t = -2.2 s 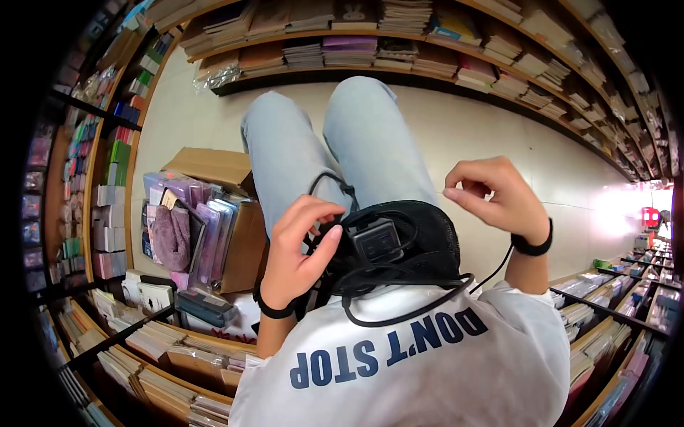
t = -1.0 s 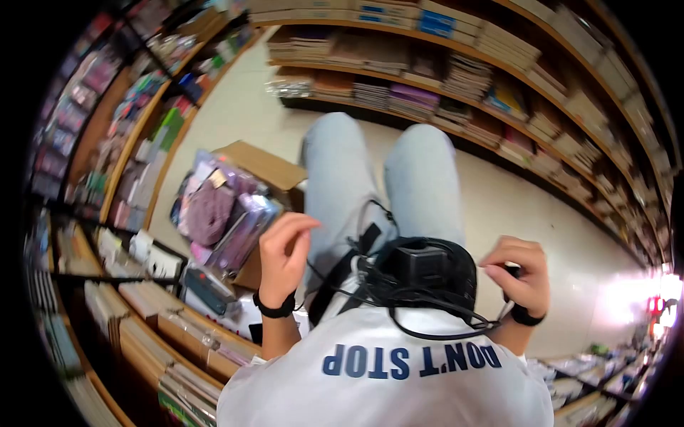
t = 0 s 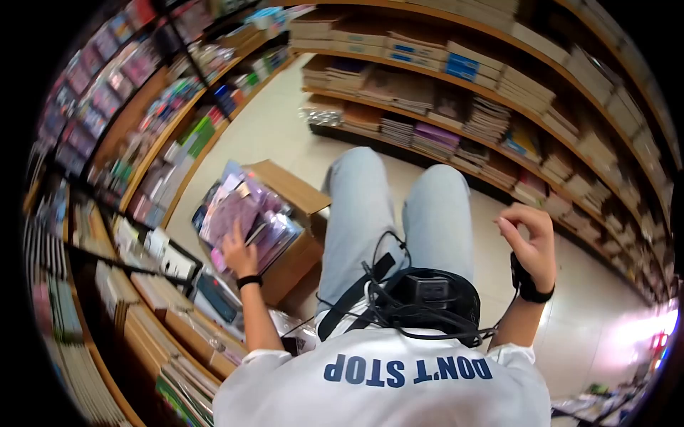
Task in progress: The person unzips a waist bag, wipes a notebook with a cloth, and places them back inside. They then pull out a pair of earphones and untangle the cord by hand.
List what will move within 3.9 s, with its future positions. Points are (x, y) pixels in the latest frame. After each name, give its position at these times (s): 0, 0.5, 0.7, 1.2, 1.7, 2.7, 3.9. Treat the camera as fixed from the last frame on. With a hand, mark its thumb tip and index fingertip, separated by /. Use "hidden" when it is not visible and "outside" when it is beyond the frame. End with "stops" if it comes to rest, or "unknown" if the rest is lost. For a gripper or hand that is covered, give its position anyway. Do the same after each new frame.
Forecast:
black plastic-wrapped notebook: (246, 225) (306, 126) (460, 174) (445, 211) (446, 165) (453, 207) (453, 207)
purple fluffy cloth: (232, 217) (238, 118) (444, 115) (429, 249) (400, 145) (450, 224) (450, 224)
left hand: (249, 246)/(235, 220) (257, 177)/(241, 169) (411, 153)/(410, 146) (414, 191)/(414, 182) (416, 180)/(387, 145) (427, 295)/(442, 275) (424, 314)/(444, 288)
right hand: (499, 223)/(502, 223) (500, 201)/(501, 180) (526, 194)/(509, 180) (486, 231)/(502, 210) (484, 343)/(481, 335) (473, 338)/(471, 333) (478, 305)/(481, 297)

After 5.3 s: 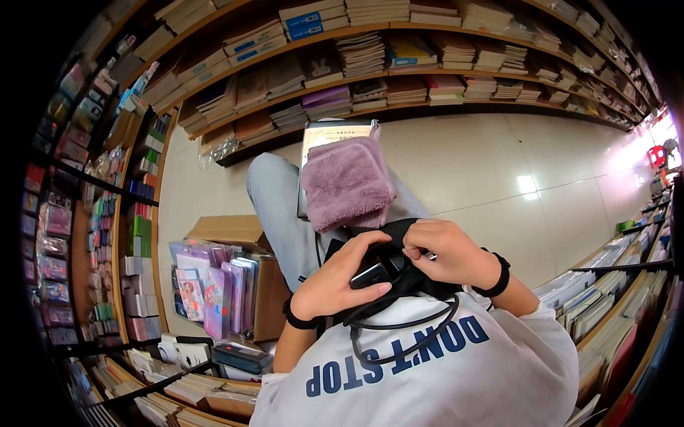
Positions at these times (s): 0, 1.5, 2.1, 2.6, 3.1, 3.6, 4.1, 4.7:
left hand: (388, 289)/(387, 238) (398, 291)/(395, 239) (389, 289)/(395, 240) (357, 312)/(354, 302) (361, 310)/(363, 305) (350, 299)/(349, 296) (351, 291)/(350, 289) (358, 295)/(355, 292)
right hand: (412, 256)/(413, 251) (420, 269)/(422, 262) (417, 273)/(413, 266) (408, 295)/(406, 288) (397, 290)/(396, 286) (397, 280)/(397, 278) (432, 265)/(428, 249) (411, 237)/(428, 258)

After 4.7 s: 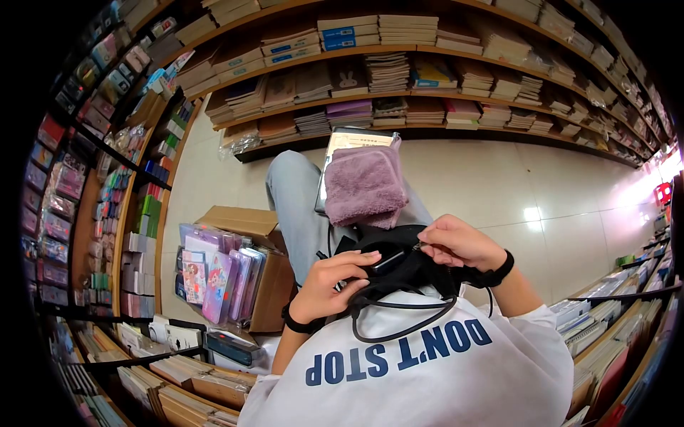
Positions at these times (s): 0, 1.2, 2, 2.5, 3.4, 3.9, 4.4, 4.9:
left hand: (365, 283)/(364, 279) (368, 275)/(370, 268) (406, 250)/(401, 241) (395, 254)/(393, 253) (384, 257)/(378, 258) (377, 270)/(369, 273) (375, 280)/(374, 273) (380, 282)/(383, 261)
right hand: (419, 235)/(433, 255) (401, 236)/(414, 256) (427, 264)/(428, 255) (441, 268)/(449, 262) (425, 260)/(433, 251) (437, 272)/(434, 269) (430, 271)/(432, 266) (397, 275)/(396, 254)

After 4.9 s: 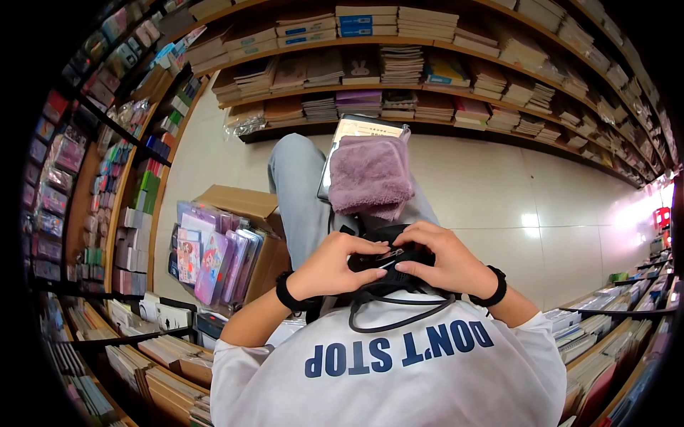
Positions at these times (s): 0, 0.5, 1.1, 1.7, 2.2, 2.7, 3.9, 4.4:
left hand: (382, 274)/(387, 253) (389, 267)/(394, 249) (393, 266)/(393, 256) (390, 260)/(390, 258) (375, 268)/(369, 268) (375, 269)/(385, 250) (389, 278)/(379, 271) (396, 274)/(387, 265)
right hand: (401, 269)/(401, 247) (406, 265)/(404, 250) (423, 259)/(427, 255) (431, 256)/(432, 253) (431, 254)/(433, 253) (419, 265)/(421, 248) (415, 278)/(411, 254) (430, 269)/(439, 259)

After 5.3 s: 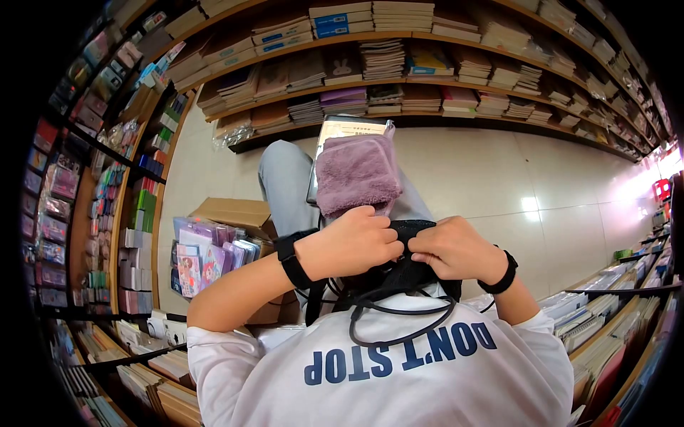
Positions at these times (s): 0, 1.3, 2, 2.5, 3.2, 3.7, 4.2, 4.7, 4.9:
black plastic-wrapped notebook: (351, 160) (351, 160) (351, 160) (351, 160) (351, 160) (350, 159) (358, 166) (319, 154) (352, 160)
purple fluffy cloth: (357, 174) (357, 174) (357, 174) (357, 174) (357, 174) (352, 175) (393, 165) (377, 160) (397, 152)
left hand: (387, 258)/(384, 253) (356, 286)/(349, 288) (352, 256)/(345, 261) (331, 286)/(332, 286) (310, 229)/(317, 221) (318, 178)/(314, 164) (346, 179)/(348, 169) (304, 190)/(316, 180) (324, 180)/(335, 168)
right hand: (418, 259)/(426, 254) (421, 268)/(427, 264) (406, 253)/(406, 248) (406, 252)/(414, 253) (433, 188)/(433, 186) (357, 183)/(375, 138) (406, 162)/(412, 147) (394, 159)/(384, 156) (390, 165)/(376, 162)

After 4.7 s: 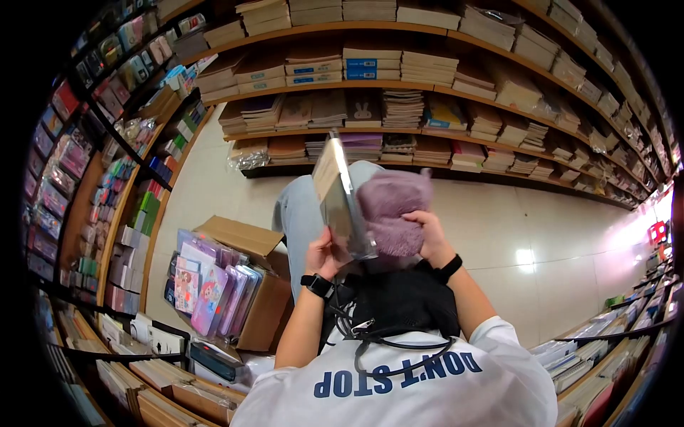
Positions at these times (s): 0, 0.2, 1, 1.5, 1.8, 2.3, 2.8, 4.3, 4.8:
black plastic-wrapped notebook: (342, 197) (371, 208) (396, 204) (411, 176) (374, 205) (378, 214) (373, 215) (381, 230) (382, 227)
purple fluffy cloth: (394, 210) (413, 204) (471, 217) (458, 184) (383, 231) (379, 166) (391, 215) (397, 206) (383, 189)
left hand: (322, 229)/(335, 222) (343, 223)/(354, 213) (369, 212)/(380, 205) (364, 213)/(367, 202) (351, 211)/(369, 212) (354, 208)/(367, 210) (362, 222)/(364, 212) (368, 229)/(370, 230) (353, 216)/(368, 225)
right hand: (410, 211)/(401, 207) (406, 216)/(392, 212) (478, 204)/(463, 195) (437, 214)/(448, 199) (395, 262)/(376, 247) (385, 190)/(363, 173) (411, 245)/(377, 228) (408, 240)/(399, 217) (400, 218)/(378, 194)

